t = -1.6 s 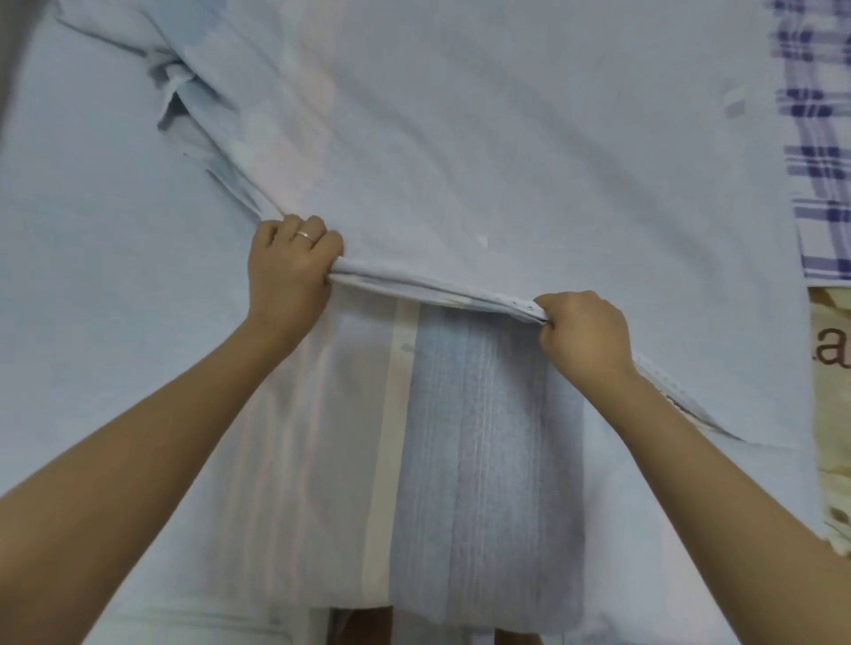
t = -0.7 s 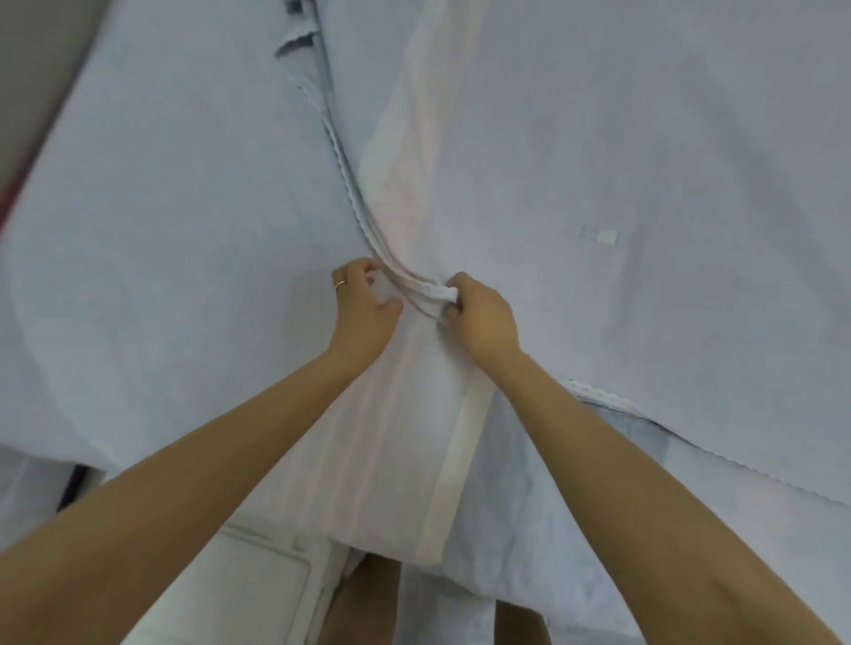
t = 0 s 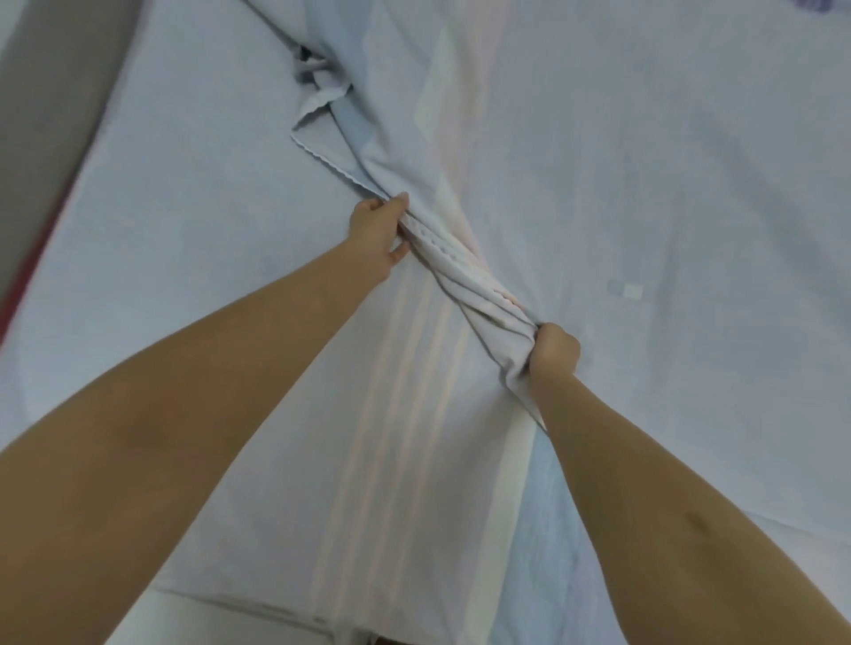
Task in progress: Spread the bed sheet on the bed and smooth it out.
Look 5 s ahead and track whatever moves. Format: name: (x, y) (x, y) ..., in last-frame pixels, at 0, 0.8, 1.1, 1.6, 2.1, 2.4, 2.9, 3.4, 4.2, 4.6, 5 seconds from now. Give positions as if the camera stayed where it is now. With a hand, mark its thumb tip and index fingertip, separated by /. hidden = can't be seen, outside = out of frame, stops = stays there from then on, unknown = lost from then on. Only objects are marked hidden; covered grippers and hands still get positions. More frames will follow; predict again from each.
pale blue striped bed sheet: (512, 253) (498, 250) (462, 297) (442, 299) (415, 276) (418, 279) (400, 278) (420, 278) (397, 290) (390, 287) (392, 284)
left hand: (409, 197)/(402, 203) (341, 242)/(342, 221) (232, 328)/(221, 318) (184, 257)/(230, 260) (74, 280)/(35, 269) (109, 276)/(131, 266) (192, 220)/(195, 167) (214, 301)/(223, 265) (102, 298)/(115, 310) (180, 314)/(173, 330) (205, 340)/(204, 342)
right hand: (536, 342)/(539, 339) (531, 347)/(532, 346) (502, 394)/(492, 378) (414, 401)/(416, 373) (391, 385)/(383, 380) (382, 408)/(379, 376) (319, 387)/(309, 385) (325, 383)/(313, 380) (312, 399)/(307, 395) (321, 408)/(313, 389) (420, 418)/(403, 389)

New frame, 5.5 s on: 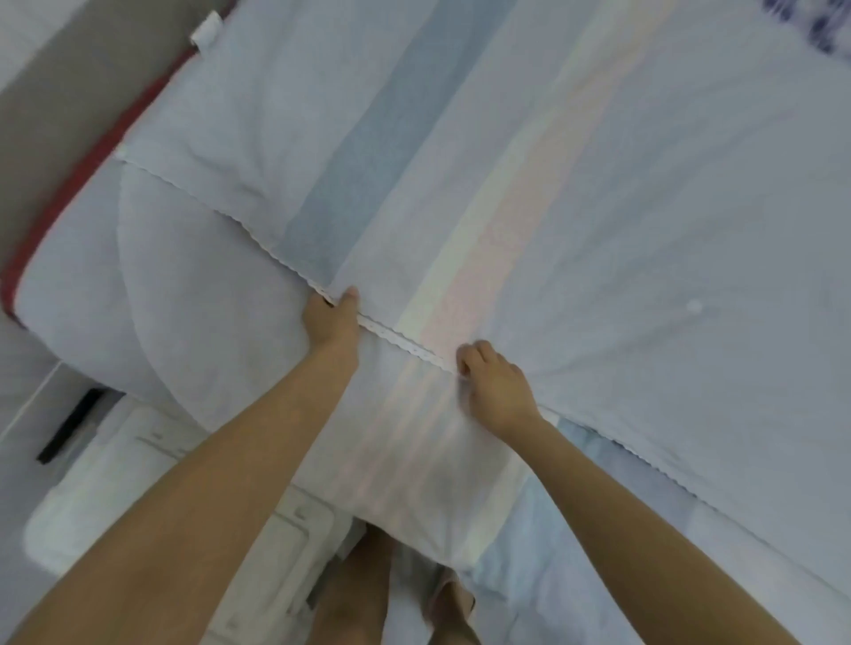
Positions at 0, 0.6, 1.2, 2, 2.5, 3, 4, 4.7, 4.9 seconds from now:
pale blue striped bed sheet: (519, 246) (595, 332) (737, 399) (645, 497) (668, 531) (741, 587) outside outside outside
left hand: (356, 293)/(346, 284) (610, 404)/(590, 392) (611, 526)/(570, 495) (535, 605)/(504, 590) outside outside outside outside outside
right hand: (479, 385)/(464, 367) (811, 528)/(773, 518) outside outside outside outside outside outside outside

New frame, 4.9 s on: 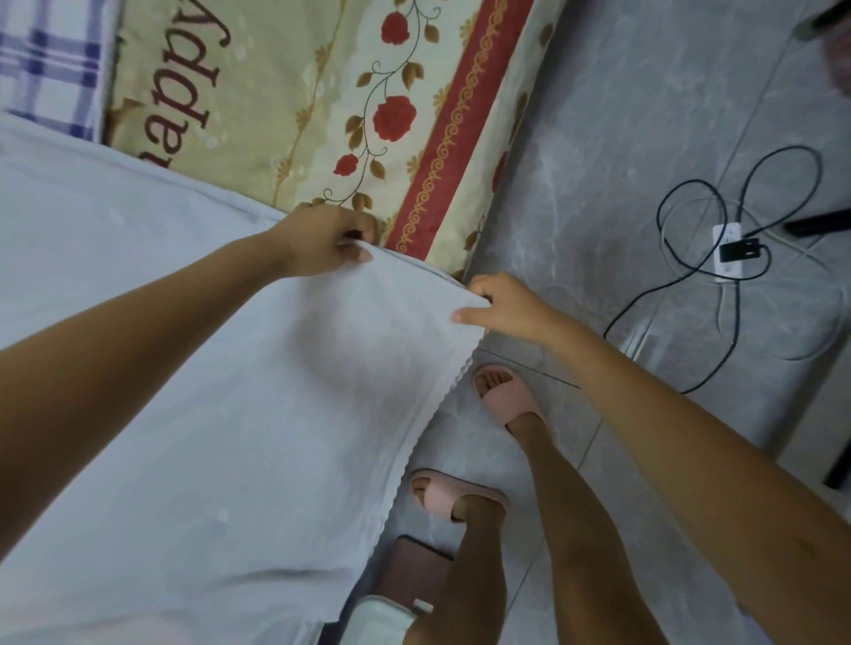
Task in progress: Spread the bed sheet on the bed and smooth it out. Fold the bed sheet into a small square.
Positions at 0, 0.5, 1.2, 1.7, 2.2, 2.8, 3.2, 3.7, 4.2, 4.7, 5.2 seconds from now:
pale blue striped bed sheet: (219, 419) (224, 416) (182, 363) (168, 393) (101, 569) outside outside outside outside outside outside
left hand: (365, 250)/(361, 246) (377, 257)/(376, 253) (354, 294)/(344, 269) (285, 388)/(249, 365) outside outside outside outside outside outside outside
right hand: (452, 317)/(469, 317) (477, 315)/(480, 322) (469, 290)/(471, 251) (341, 309)/(307, 269) (200, 562)/(174, 535) outside outside outside outside outside outside

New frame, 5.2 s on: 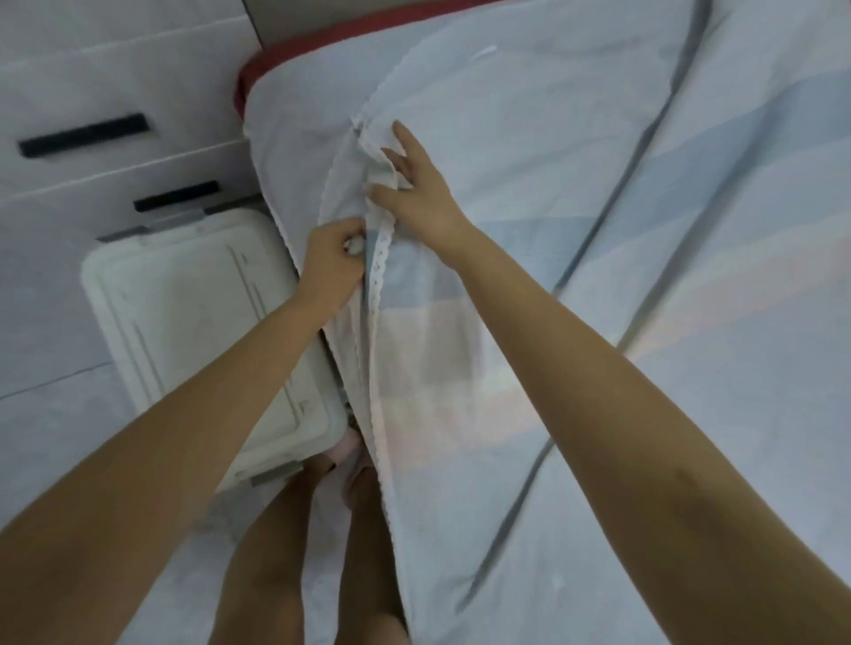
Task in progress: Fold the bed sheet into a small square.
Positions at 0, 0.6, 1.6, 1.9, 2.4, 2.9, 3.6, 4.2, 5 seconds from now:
pale blue striped bed sheet: (612, 306) (550, 344) (541, 378) (535, 361) (534, 369) (543, 357) (493, 315) (531, 291) (556, 296)
left hand: (374, 245)/(385, 234) (372, 362)/(358, 349) (347, 356)/(348, 336) (384, 295)/(373, 264) (363, 335)/(400, 294) (388, 305)/(397, 251) (312, 240)/(319, 244) (356, 179)/(346, 169) (354, 183)/(345, 172)
right hand: (376, 194)/(401, 135) (380, 338)/(355, 299) (339, 247)/(325, 243) (348, 172)/(364, 136) (477, 196)/(470, 189) (449, 168)/(445, 167) (284, 108)/(289, 77) (463, 107)/(483, 24) (520, 87)/(505, 60)

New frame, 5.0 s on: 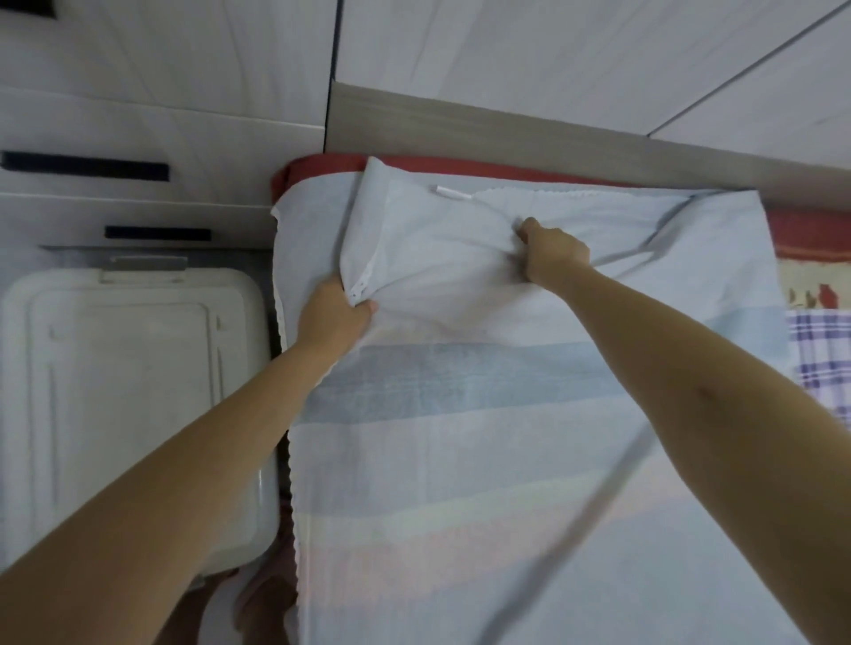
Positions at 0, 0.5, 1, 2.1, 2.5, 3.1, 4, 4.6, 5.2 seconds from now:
pale blue striped bed sheet: (545, 459) (541, 442) (543, 434) (508, 390) (550, 455) (555, 586) outside outside outside
left hand: (374, 299)/(365, 282) (343, 287)/(337, 273) (365, 248)/(337, 237) (287, 241)/(268, 231) (344, 428)/(320, 372) outside outside outside outside
right hand: (541, 255)/(531, 227) (532, 204)/(528, 199) (450, 201)/(466, 184) (359, 285)/(370, 240) (470, 523)/(503, 493) outside outside outside outside

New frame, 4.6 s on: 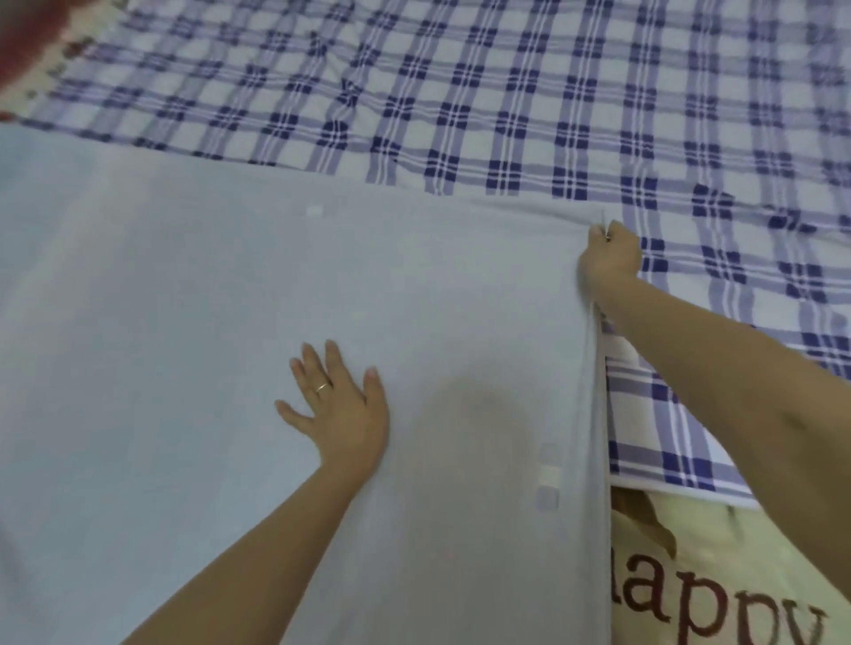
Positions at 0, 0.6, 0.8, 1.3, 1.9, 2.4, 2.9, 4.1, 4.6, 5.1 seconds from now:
pale blue striped bed sheet: (266, 366) (322, 294) (321, 295) (307, 307) (278, 500) (304, 590) (299, 636) outside outside hidden
left hand: (368, 370)/(328, 342) (366, 357)/(327, 329) (366, 357)/(326, 328) (365, 356)/(326, 328) (457, 643)/(431, 553) outside outside outside outside unknown
right hand: (605, 233)/(606, 241) (590, 189)/(589, 202) (585, 196)/(600, 210) (558, 294)/(582, 261) (602, 509)/(621, 495) (615, 591)/(616, 580) outside outside outside unknown

